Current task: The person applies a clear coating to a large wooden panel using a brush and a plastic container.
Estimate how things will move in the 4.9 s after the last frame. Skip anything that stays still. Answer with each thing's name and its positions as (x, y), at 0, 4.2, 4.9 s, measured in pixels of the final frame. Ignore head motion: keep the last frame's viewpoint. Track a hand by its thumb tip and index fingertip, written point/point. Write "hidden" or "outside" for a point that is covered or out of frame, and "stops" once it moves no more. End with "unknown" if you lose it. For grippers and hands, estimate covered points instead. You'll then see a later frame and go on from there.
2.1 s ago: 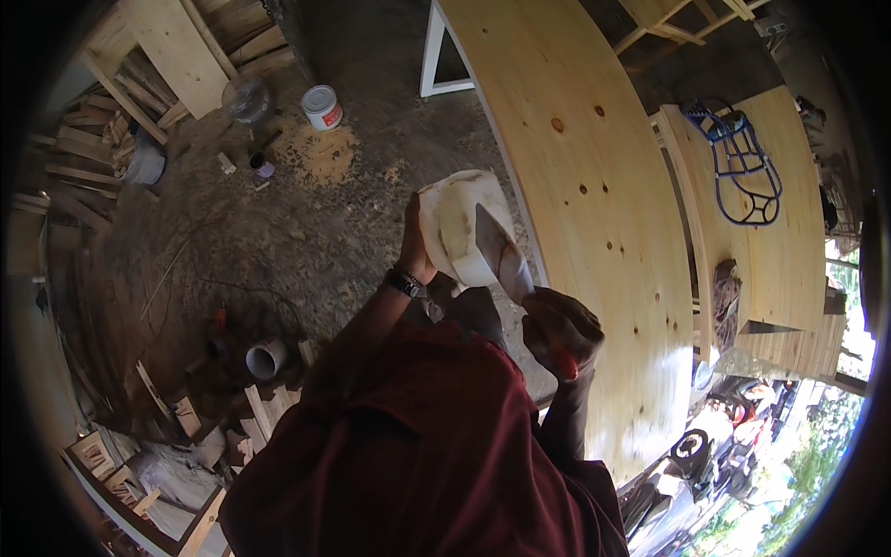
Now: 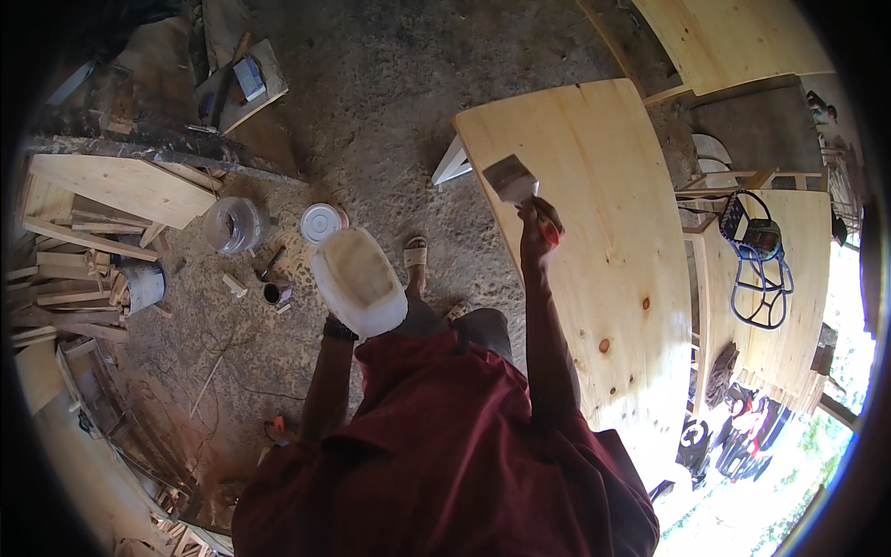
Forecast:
paintbrush with orange-tipped handle: (526, 198) (578, 431) (585, 476)
right hand: (527, 205)/(529, 200) (577, 437)/(579, 431) (583, 482)/(585, 479)

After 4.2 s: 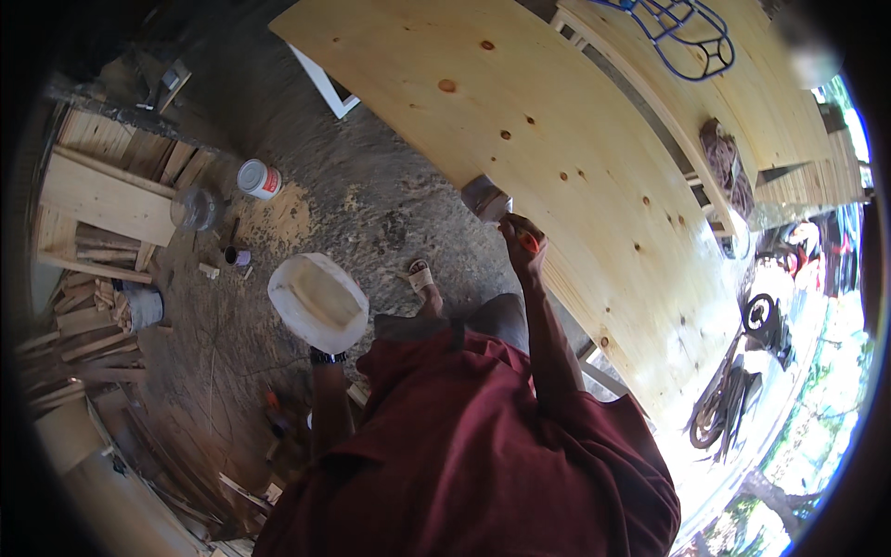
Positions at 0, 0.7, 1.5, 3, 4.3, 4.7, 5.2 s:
white plastic container: hidden (420, 345) (507, 347) (588, 446) (611, 502) (609, 511) (621, 515)
paintbrush with orange-tipped handle: (501, 214) (577, 309) (621, 372) (668, 430) (702, 438) (684, 442) (697, 421)
right hand: (504, 224)/(507, 219) (580, 321)/(581, 316) (624, 382)/(623, 378) (669, 437)/(669, 433) (705, 440)/(706, 437) (690, 440)/(687, 442) (702, 419)/(700, 422)

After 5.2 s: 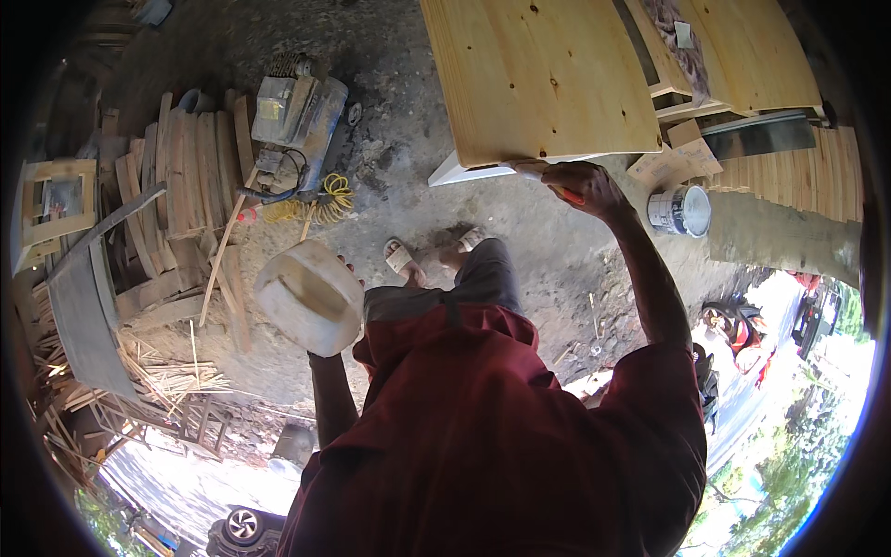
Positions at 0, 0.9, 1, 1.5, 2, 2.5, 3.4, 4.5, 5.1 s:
paintbrush with orange-tipped handle: (542, 175) (664, 167) (671, 166) (700, 160) (602, 172) (468, 169) (434, 86) outside outside
right hand: (555, 186)/(548, 179) (670, 175)/(670, 169) (678, 174)/(679, 169) (705, 171)/(703, 161) (614, 178)/(614, 172) (475, 172)/(477, 165) (423, 84)/(438, 68) outside outside

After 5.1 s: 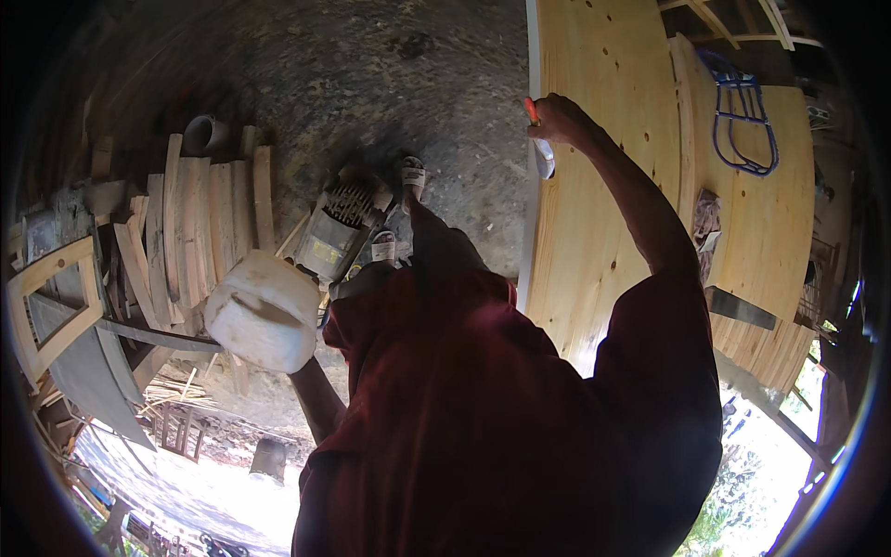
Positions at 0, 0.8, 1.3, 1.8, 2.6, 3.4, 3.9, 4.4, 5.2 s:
paintbrush with orange-tipped handle: (540, 139) (538, 57) (535, 13) outside outside outside outside outside outside
right hand: (534, 133)/(548, 123) (533, 52)/(539, 45) (530, 9)/(538, 4) outside outside outside outside outside outside

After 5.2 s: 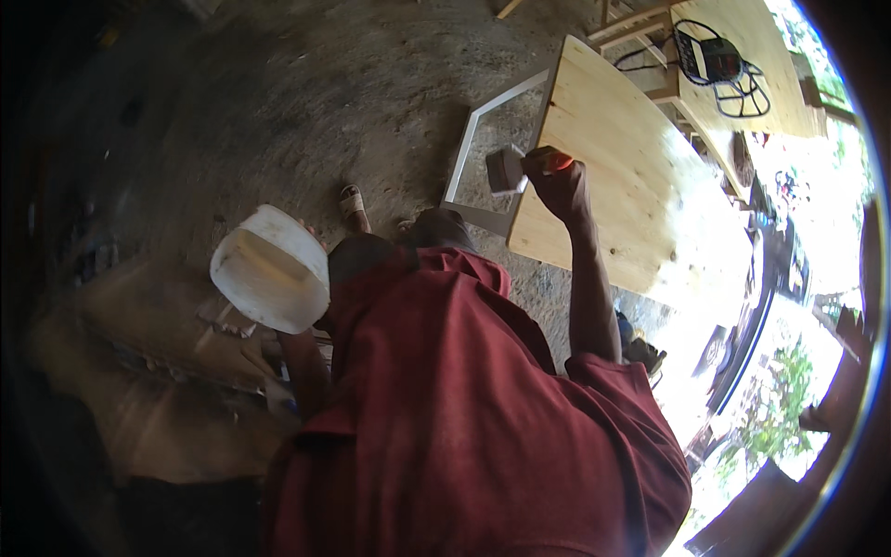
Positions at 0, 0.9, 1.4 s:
white plastic container: (270, 269) (247, 188) (263, 173)
paintbrush with orange-tipped handle: (525, 167) (570, 254) (569, 276)
left hand: (237, 265)/(271, 222) (225, 170)/(270, 144) (244, 151)/(294, 132)
right hand: (528, 162)/(532, 159) (588, 253)/(585, 247) (600, 288)/(584, 295)

